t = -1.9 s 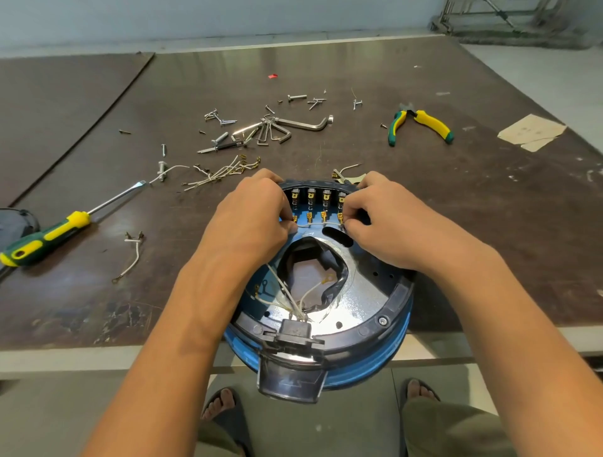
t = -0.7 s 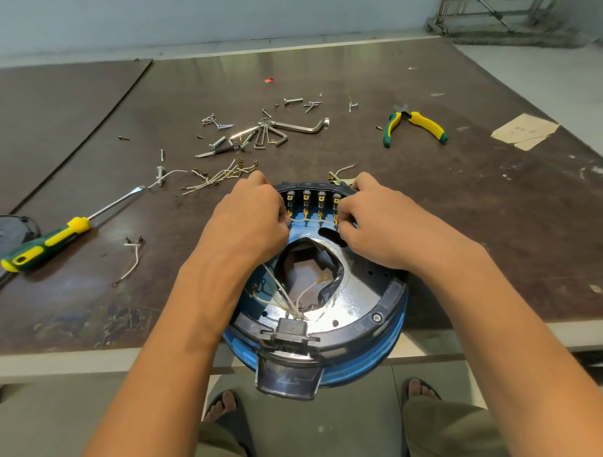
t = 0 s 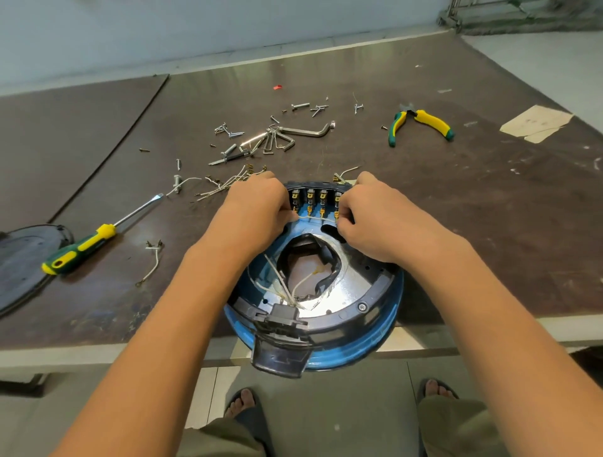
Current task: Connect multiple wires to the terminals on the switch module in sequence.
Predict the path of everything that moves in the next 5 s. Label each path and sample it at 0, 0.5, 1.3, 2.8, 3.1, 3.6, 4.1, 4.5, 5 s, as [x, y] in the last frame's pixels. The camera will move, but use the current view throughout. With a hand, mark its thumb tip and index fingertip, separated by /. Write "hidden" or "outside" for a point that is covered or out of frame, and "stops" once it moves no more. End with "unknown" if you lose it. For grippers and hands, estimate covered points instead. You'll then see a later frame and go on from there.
left hand: [298, 207]/[286, 208] [297, 218]/[282, 215] [295, 217]/[285, 219] [294, 217]/[307, 152] [297, 218]/[306, 153] [308, 224]/[310, 175] [305, 220]/[299, 221] stops

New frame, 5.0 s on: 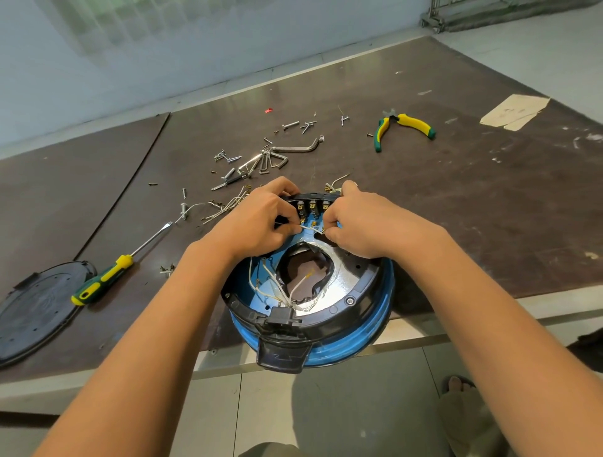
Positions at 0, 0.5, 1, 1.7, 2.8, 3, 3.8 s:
left hand: [296, 231]/[297, 234] [295, 232]/[297, 236] [306, 232]/[292, 234] [300, 229]/[295, 232] [302, 232]/[294, 237] [300, 232]/[295, 236] [302, 225]/[307, 179]
right hand: [326, 224]/[327, 233] [322, 223]/[329, 232] [325, 221]/[333, 226] [318, 226]/[329, 233] [311, 228]/[324, 231] [312, 227]/[325, 229] [318, 224]/[334, 222]

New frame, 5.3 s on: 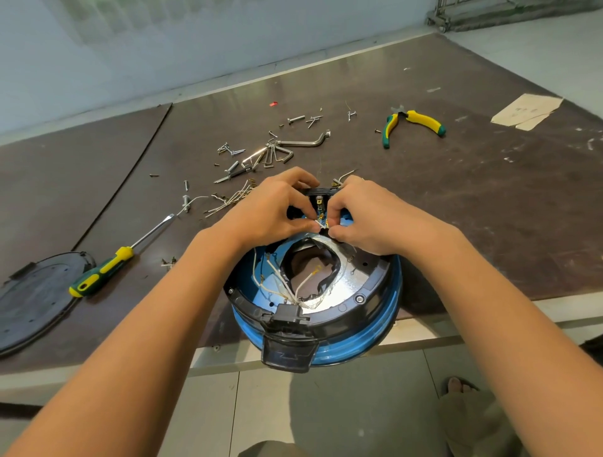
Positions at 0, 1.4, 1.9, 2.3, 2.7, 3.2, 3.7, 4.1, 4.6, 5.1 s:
long white wire with brass terminals: [320, 224] [328, 222] [328, 221] [330, 221] [332, 221] stops
left hand: [319, 230]/[315, 223] [327, 228]/[327, 173] [329, 225]/[329, 182] [329, 224]/[328, 181] [334, 226]/[322, 218] [334, 223]/[327, 218] [335, 222]/[327, 216] [335, 224]/[329, 166] [335, 218]/[332, 175] [332, 218]/[331, 184]
right hand: [327, 229]/[328, 232] [331, 216]/[331, 216] [332, 224]/[330, 222] [332, 221]/[336, 219] [330, 222]/[332, 222] [330, 220]/[332, 224] [329, 221]/[333, 224] [330, 224]/[340, 181] [328, 221]/[332, 194] [321, 218]/[326, 196]

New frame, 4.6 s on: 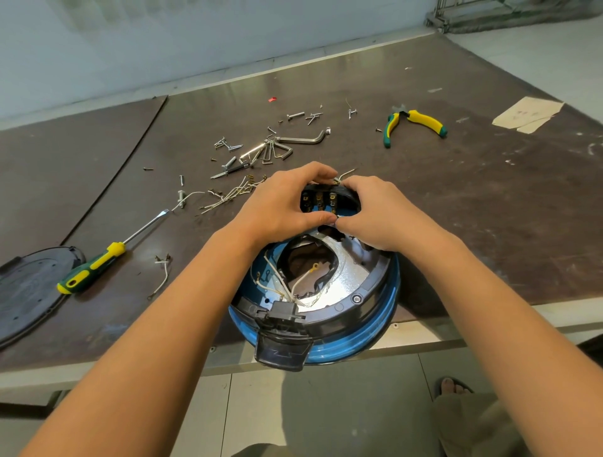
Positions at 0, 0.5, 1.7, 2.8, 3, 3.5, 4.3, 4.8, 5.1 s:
long white wire with brass terminals: [335, 218] [334, 216] [339, 217] [297, 209] stops
short white wire with brass terminals: hidden hidden hidden hidden hidden [231, 185] [220, 173] [284, 167] [279, 168]
left hand: [336, 217]/[334, 173] [334, 217]/[333, 183] [338, 220]/[332, 183] [165, 238]/[176, 216] [191, 233]/[200, 219] [221, 195]/[229, 187] [212, 175]/[193, 165] [257, 181]/[241, 161] [245, 172]/[236, 155]
right hand: [329, 220]/[334, 193] [323, 217]/[327, 195] [341, 220]/[328, 193] [342, 158]/[336, 163] [346, 156]/[330, 185] [349, 176]/[341, 175] [348, 167]/[339, 163] [299, 149]/[295, 139] [298, 157]/[300, 156]

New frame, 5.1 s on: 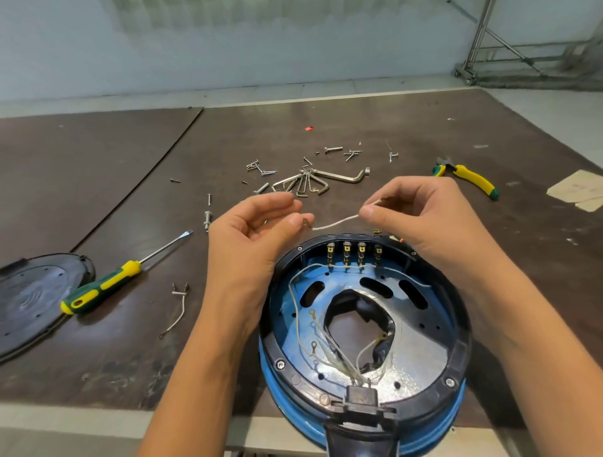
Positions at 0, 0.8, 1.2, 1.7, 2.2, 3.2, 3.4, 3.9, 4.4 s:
short white wire with brass terminals: [339, 221] [337, 230] [337, 251] [336, 262] stops
left hand: [302, 220]/[294, 199] [316, 230]/[327, 224] [334, 247]/[333, 248] [327, 253]/[325, 257] [330, 262]/[326, 267] stops
right hand: [362, 213]/[364, 211] [346, 233]/[341, 230] [339, 240]/[334, 241] [338, 270]/[335, 265] [339, 268]/[337, 273] [332, 277]/[354, 272] [335, 271]/[351, 272] [341, 272]/[353, 251] [339, 271]/[335, 230]

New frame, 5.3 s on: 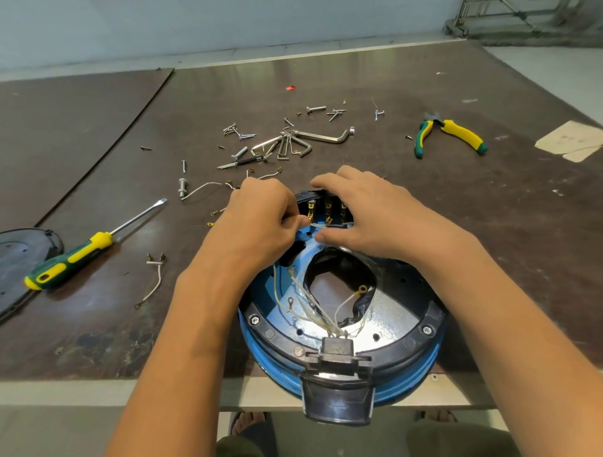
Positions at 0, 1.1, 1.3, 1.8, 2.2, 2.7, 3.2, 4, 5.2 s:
short white wire with brass terminals: [317, 225] [319, 224] [326, 226] [330, 223] [328, 223] [328, 222] [327, 223] [326, 221] [327, 216]
left hand: [309, 215]/[297, 222] [315, 216]/[305, 214] [322, 226]/[315, 218] [322, 229]/[324, 225] [321, 230]/[325, 226] [324, 226]/[328, 223] [325, 230]/[325, 224] [324, 225]/[323, 223] [330, 221]/[317, 216]
right hand: [312, 232]/[310, 181] [314, 233]/[304, 180] [327, 225]/[310, 177] [338, 220]/[320, 165] [333, 218]/[316, 182] [331, 214]/[316, 186] [328, 208]/[316, 185] [329, 212]/[316, 185] [325, 210]/[315, 193]

